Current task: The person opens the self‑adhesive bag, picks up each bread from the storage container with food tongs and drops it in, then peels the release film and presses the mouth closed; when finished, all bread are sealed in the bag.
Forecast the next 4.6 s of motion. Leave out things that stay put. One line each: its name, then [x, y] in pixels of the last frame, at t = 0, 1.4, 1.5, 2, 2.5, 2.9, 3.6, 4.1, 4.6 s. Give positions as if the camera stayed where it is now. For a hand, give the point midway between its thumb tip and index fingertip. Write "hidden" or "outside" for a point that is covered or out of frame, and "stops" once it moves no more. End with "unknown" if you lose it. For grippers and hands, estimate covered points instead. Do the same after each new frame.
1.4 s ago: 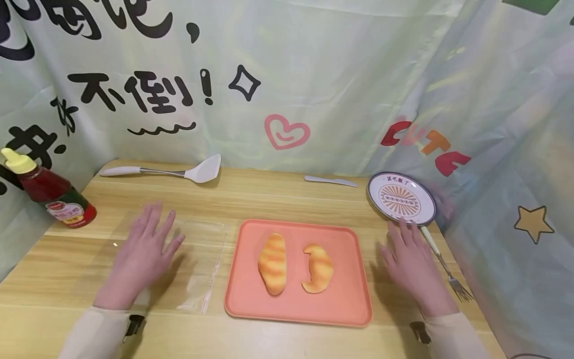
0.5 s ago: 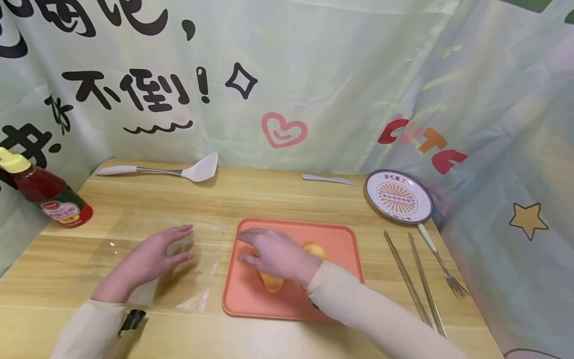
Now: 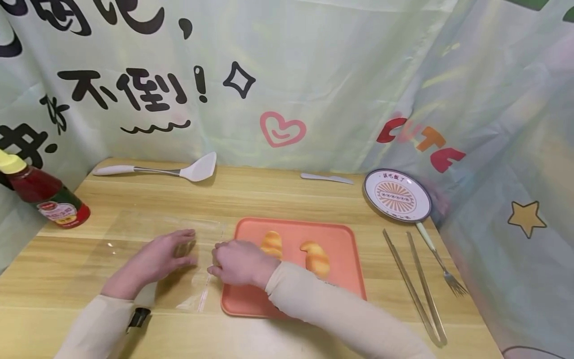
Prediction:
clear plastic self-adhesive bag: [158, 265] [157, 262] [157, 261] [158, 259] [159, 257] [160, 254] stops
left hand: [200, 249] [204, 255] [203, 255] [195, 236] [192, 234] [190, 230] [187, 221] [187, 224] [187, 226]
right hand: [219, 272] [218, 285] [219, 286] [216, 276] [220, 277] [224, 277] stops

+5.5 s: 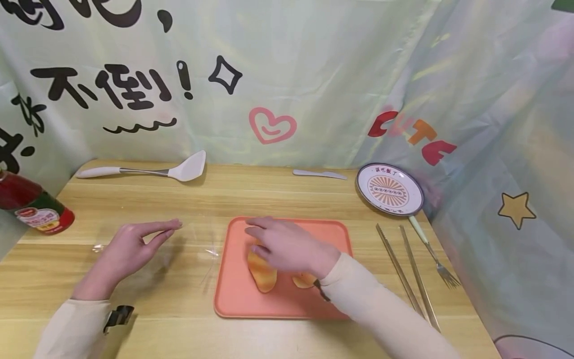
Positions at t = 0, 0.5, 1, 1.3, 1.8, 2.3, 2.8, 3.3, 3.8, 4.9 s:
metal food tongs: [411, 278] [411, 278] [411, 278] [411, 278] [411, 278] [410, 277] [407, 275] [413, 258] [386, 258] [363, 280]
right hand: [252, 241] [307, 228] [361, 232] [395, 246] [426, 280] [420, 291] [422, 290] [432, 272] [409, 276] [385, 295]

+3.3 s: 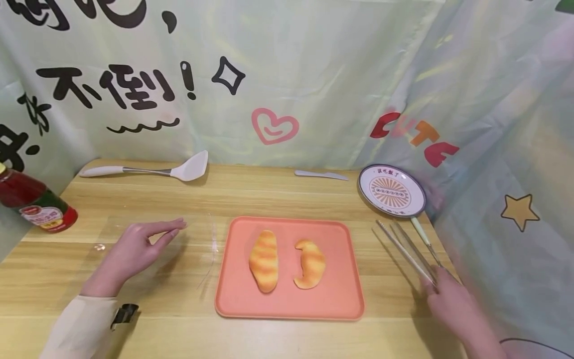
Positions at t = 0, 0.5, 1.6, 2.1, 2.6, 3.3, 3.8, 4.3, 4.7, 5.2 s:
metal food tongs: [415, 259] [388, 259] [365, 281] [365, 281] [360, 267] [317, 251] [292, 248] [273, 248] [264, 246] [257, 247]
curved croissant: [311, 263] [311, 263] [311, 263] [308, 263] [301, 250] [258, 245] [236, 249] [219, 251] [212, 250] [206, 252]
right hand: [434, 273] [411, 277] [387, 296] [388, 296] [385, 281] [343, 261] [318, 254] [300, 253] [291, 251] [283, 254]

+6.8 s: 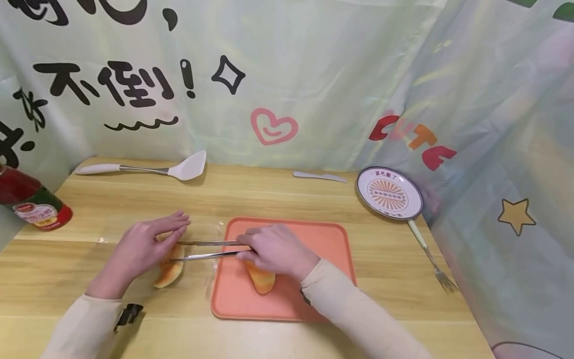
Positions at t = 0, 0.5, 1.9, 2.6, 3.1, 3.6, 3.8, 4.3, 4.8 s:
metal food tongs: [218, 249] [214, 244] [202, 242] [209, 242] [232, 237] [261, 233] [273, 230] [297, 245] [313, 262]
curved croissant: [171, 265] [164, 262] [157, 264] [163, 262] stops
right hand: [244, 254] [236, 249] [227, 248] [233, 246] [254, 242] [284, 242] [298, 245] [324, 259] [341, 279]

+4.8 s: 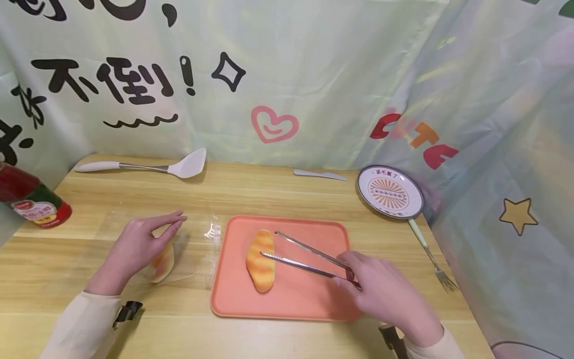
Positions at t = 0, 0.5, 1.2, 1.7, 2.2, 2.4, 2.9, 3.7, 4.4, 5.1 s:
metal food tongs: [313, 261] [311, 285] [312, 287] [315, 282] [324, 267] [325, 266] [319, 260] [295, 251] [273, 247] [257, 243]
oblong striped bread roll: [261, 261] [261, 261] [262, 260] [263, 258] [271, 245] [270, 245] [263, 246] [233, 246] [212, 251] [198, 247]
right hand: [341, 279] [339, 303] [340, 308] [343, 297] [355, 283] [357, 279] [349, 267] [320, 250] [298, 244] [285, 241]

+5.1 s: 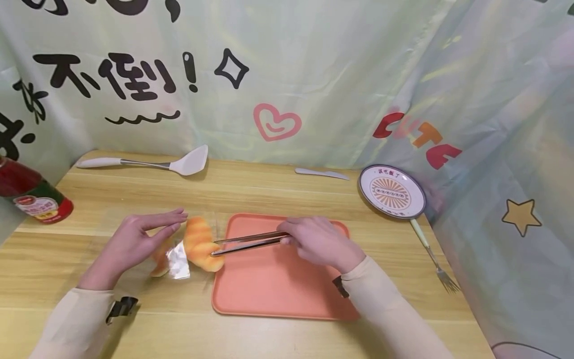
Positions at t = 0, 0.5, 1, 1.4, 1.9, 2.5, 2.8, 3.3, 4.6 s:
metal food tongs: [259, 241] [246, 241] [233, 240] [225, 243] [220, 243] [211, 240] [207, 239] [218, 239] [284, 232]
oblong striped bread roll: [200, 245] [190, 246] [179, 250] [171, 255] [168, 259] [164, 257] stops
right hand: [287, 240] [275, 241] [262, 241] [254, 241] [247, 238] [236, 237] [234, 237] [243, 242] [307, 241]

